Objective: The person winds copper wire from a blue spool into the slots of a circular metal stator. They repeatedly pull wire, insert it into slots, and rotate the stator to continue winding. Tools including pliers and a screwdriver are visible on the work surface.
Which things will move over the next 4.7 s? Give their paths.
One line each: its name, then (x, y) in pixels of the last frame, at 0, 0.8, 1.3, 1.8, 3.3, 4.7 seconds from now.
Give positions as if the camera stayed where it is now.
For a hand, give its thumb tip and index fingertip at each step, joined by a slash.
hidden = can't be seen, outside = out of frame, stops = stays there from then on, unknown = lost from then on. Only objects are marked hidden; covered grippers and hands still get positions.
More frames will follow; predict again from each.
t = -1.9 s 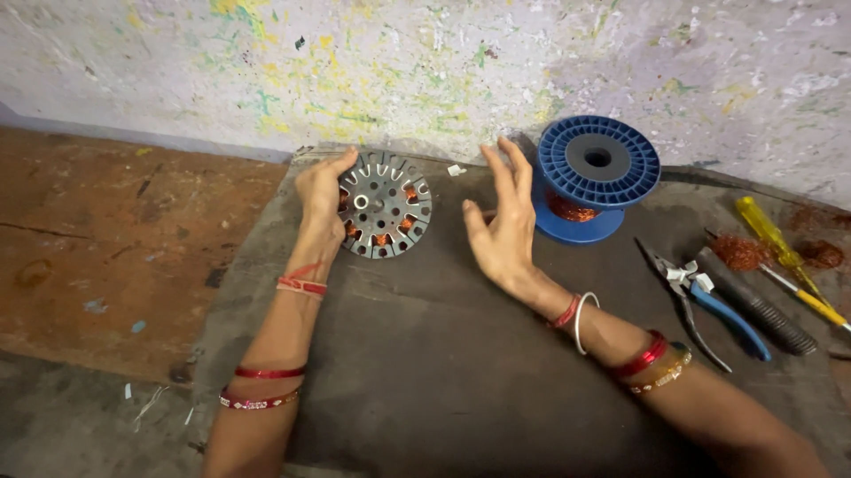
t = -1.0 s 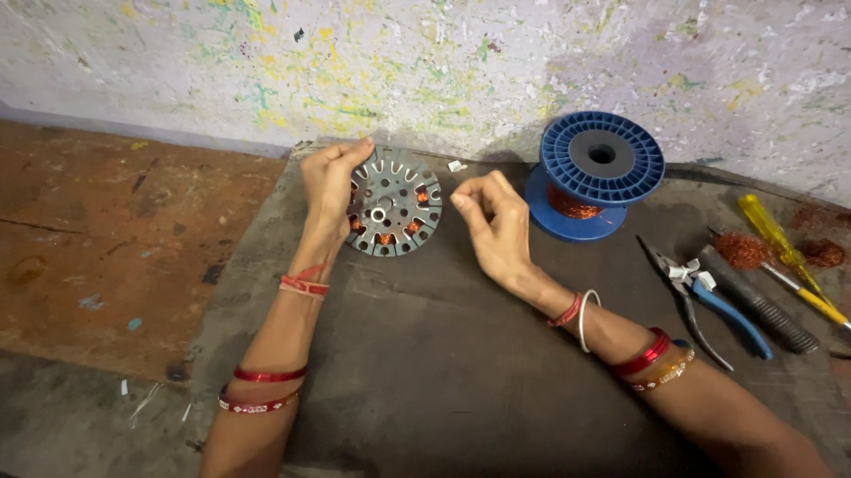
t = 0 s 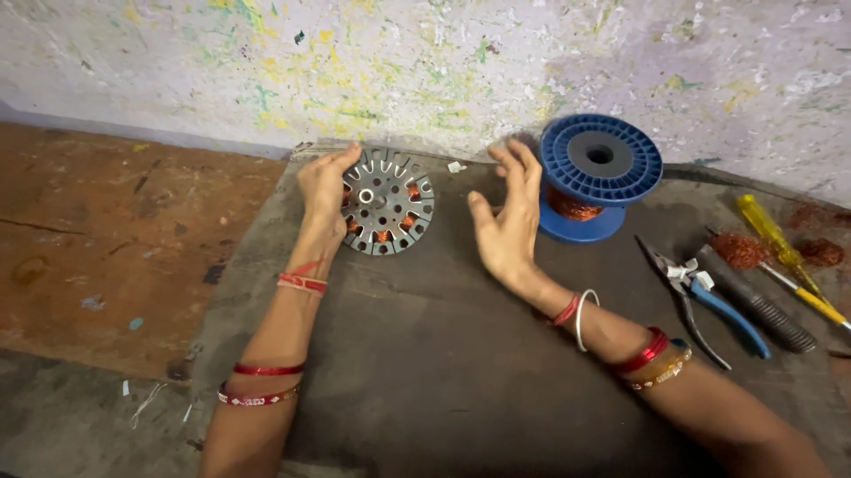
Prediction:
round metal stator with copper coils: (382, 202) (385, 202) (389, 203) (390, 205) (391, 204) (405, 201)
thin copper wire strand: (467, 188) (446, 203) (451, 199) (482, 178) hidden (453, 199)
left hand: (356, 148)/(360, 157) (361, 150)/(362, 158) (363, 149)/(366, 157) (367, 148)/(369, 160) (366, 148)/(368, 155) (373, 139)/(370, 159)
right hand: (478, 199)/(493, 154) (452, 206)/(455, 200) (457, 202)/(458, 200) (486, 179)/(484, 185) (465, 210)/(468, 157) (454, 210)/(452, 195)

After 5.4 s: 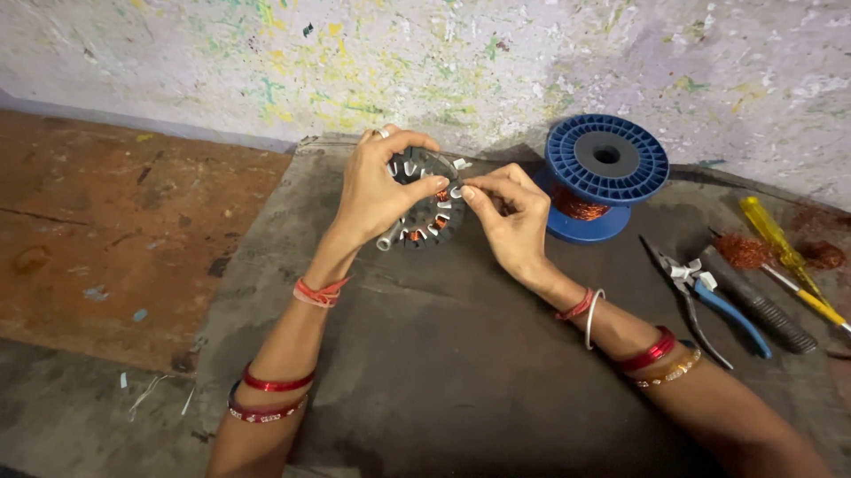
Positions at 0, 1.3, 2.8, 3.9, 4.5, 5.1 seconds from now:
round metal stator with copper coils: (414, 198) (416, 198) (418, 196) (411, 194) (401, 194) (428, 223)
left hand: (442, 186)/(431, 152) (446, 183)/(430, 156) (442, 184)/(424, 153) (421, 148)/(411, 136) (396, 138)/(395, 131) (422, 172)/(425, 171)
right hand: (466, 190)/(468, 180) (527, 166)/(522, 171) (484, 186)/(476, 155) (512, 172)/(509, 179) (493, 180)/(489, 185) (512, 165)/(507, 173)

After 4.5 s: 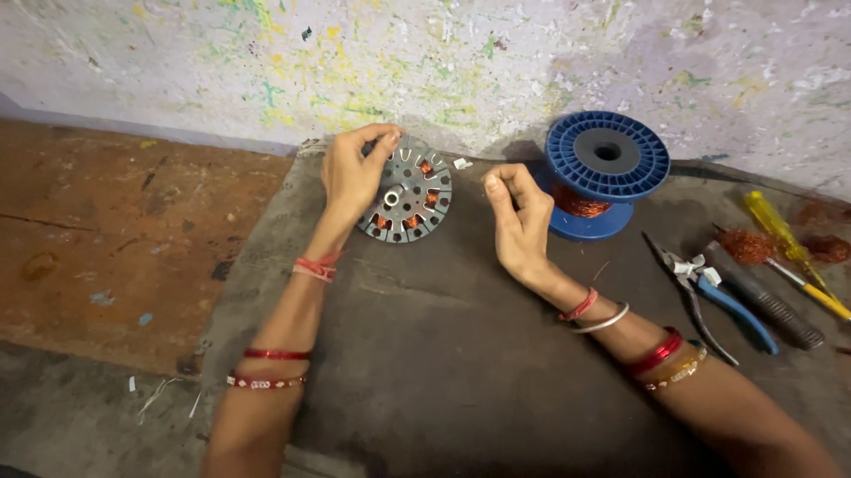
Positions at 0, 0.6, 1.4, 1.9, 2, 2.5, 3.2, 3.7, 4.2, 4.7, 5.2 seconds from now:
round metal stator with copper coils: (400, 193) (428, 221) (392, 211) stops
thin copper wire strand: hidden hidden hidden hidden hidden (565, 306) (535, 305) (516, 304) (518, 288) (521, 268) (537, 239)
left hand: (395, 137)/(394, 130) (422, 170)/(425, 169) (464, 170)/(467, 154) (512, 233)/(532, 188) (500, 221)/(522, 177) (541, 289)/(525, 281) (590, 318)/(574, 288) (524, 297)/(510, 285) (543, 263)/(511, 268) (518, 223)/(492, 236) (542, 255)/(529, 235)
right hand: (492, 177)/(488, 183) (510, 162)/(506, 170) (477, 222)/(476, 220) (506, 262)/(494, 248) (515, 247)/(489, 234) (591, 151)/(578, 129) (562, 155)/(602, 142) (545, 167)/(598, 118) (551, 186)/(538, 166) (559, 244)/(552, 243) (548, 237)/(572, 236)

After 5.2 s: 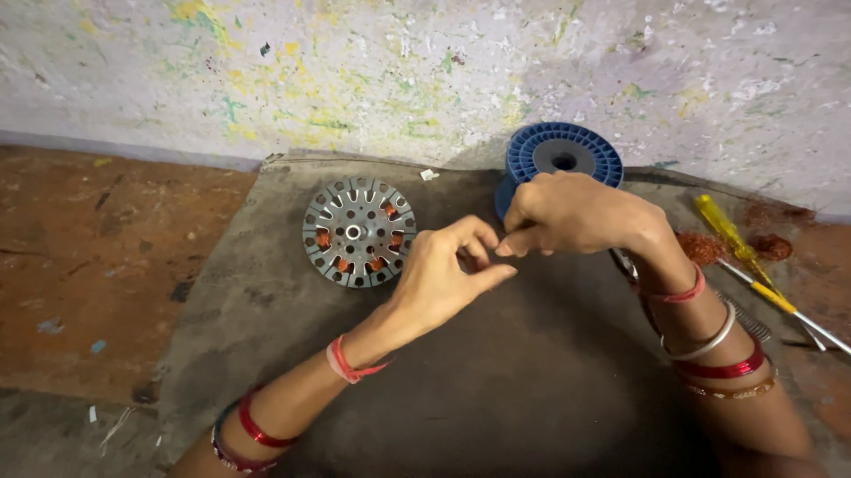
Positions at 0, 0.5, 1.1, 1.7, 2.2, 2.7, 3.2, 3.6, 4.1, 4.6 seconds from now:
blue spool of copper wire: (558, 179) (558, 179) (558, 179) (558, 179) (555, 181) (555, 184) (565, 184) (561, 181) (556, 182) (562, 216)
thin copper wire strand: (499, 255) (497, 287) (504, 244) hidden hidden hidden (515, 245) (519, 248) (524, 251) (514, 274)
left hand: (504, 270)/(490, 251) (499, 268)/(511, 242) (485, 241)/(482, 239) (463, 245)/(458, 249) (477, 273)/(464, 274) (497, 263)/(466, 281) (495, 259)/(468, 279) (501, 268)/(473, 284) (508, 271)/(485, 278) (486, 276)/(492, 278)
right hand: (508, 253)/(531, 251) (507, 249)/(528, 253) (518, 248)/(531, 249) (541, 200)/(527, 187) (502, 185)/(545, 152) (514, 180)/(555, 162) (559, 192)/(558, 158) (549, 213)/(544, 157) (513, 194)/(539, 152) (555, 253)/(551, 207)

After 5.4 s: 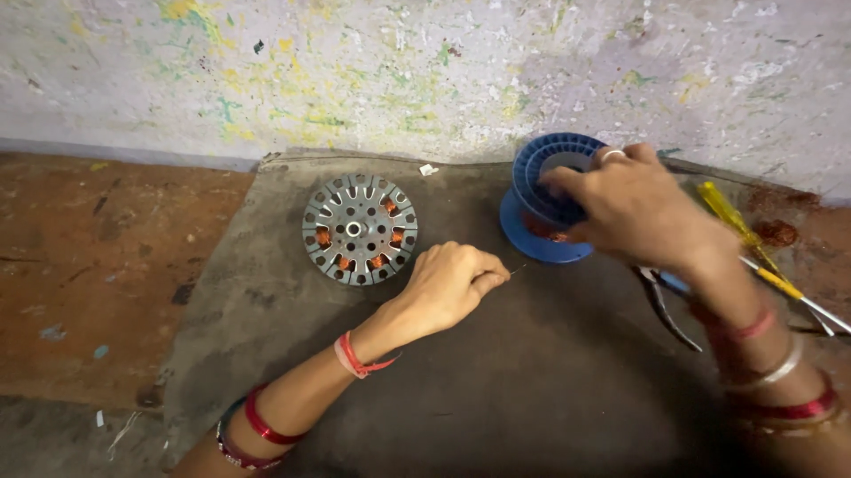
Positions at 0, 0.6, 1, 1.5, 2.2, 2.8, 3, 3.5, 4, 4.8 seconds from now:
round metal stator with copper coils: (360, 230) (360, 230) (360, 230) (360, 230) (360, 230) (360, 230) (360, 230) (360, 230) (360, 230) (393, 237)
blue spool of copper wire: (558, 197) (557, 196) (570, 196) (566, 187) (560, 196) (550, 198) (548, 196) (543, 180) (552, 179) (552, 179)
thin copper wire strand: (517, 270) (521, 265) hidden hidden (510, 255) (498, 239) (490, 233) (455, 224) (416, 215) (442, 236)
left hand: (499, 275)/(504, 273) (504, 274)/(505, 274) (508, 272)/(507, 272) (504, 273)/(505, 273) (499, 263)/(498, 264) (486, 244)/(488, 240) (475, 238)/(479, 232) (469, 240)/(483, 200) (356, 148)/(336, 123) (439, 205)/(427, 186)
right hand: (566, 238)/(553, 181) (569, 238)/(548, 160) (512, 202)/(548, 159) (515, 191)/(552, 157) (545, 230)/(536, 170) (552, 237)/(525, 169) (533, 229)/(530, 166) (531, 220)/(529, 163) (455, 242)/(440, 213) (448, 241)/(450, 232)

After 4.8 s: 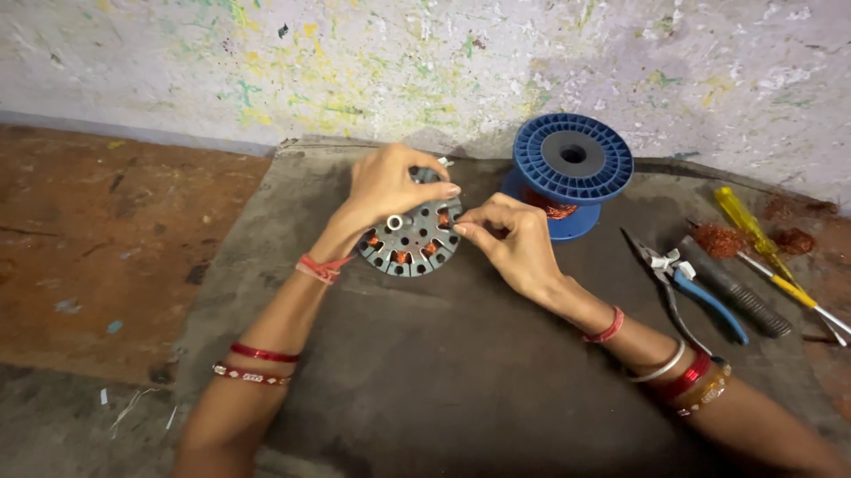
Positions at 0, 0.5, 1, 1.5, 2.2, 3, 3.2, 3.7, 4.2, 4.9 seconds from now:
thin copper wire strand: (455, 224) (476, 204) (480, 212) hidden hidden (467, 222) (472, 219) (480, 203) (466, 211) hidden
left hand: (453, 194)/(442, 175) (459, 198)/(448, 183) (457, 219)/(453, 183) (448, 212)/(441, 175) (443, 204)/(437, 180) (440, 186)/(435, 172) (441, 188)/(434, 173) stops
right hand: (461, 230)/(462, 221) (489, 208)/(486, 198) (502, 204)/(492, 193) (502, 237)/(491, 175) (466, 237)/(463, 209) (478, 222)/(478, 221) (483, 219)/(484, 219) (494, 203)/(489, 204) (488, 217)/(475, 208) (493, 216)/(479, 194)

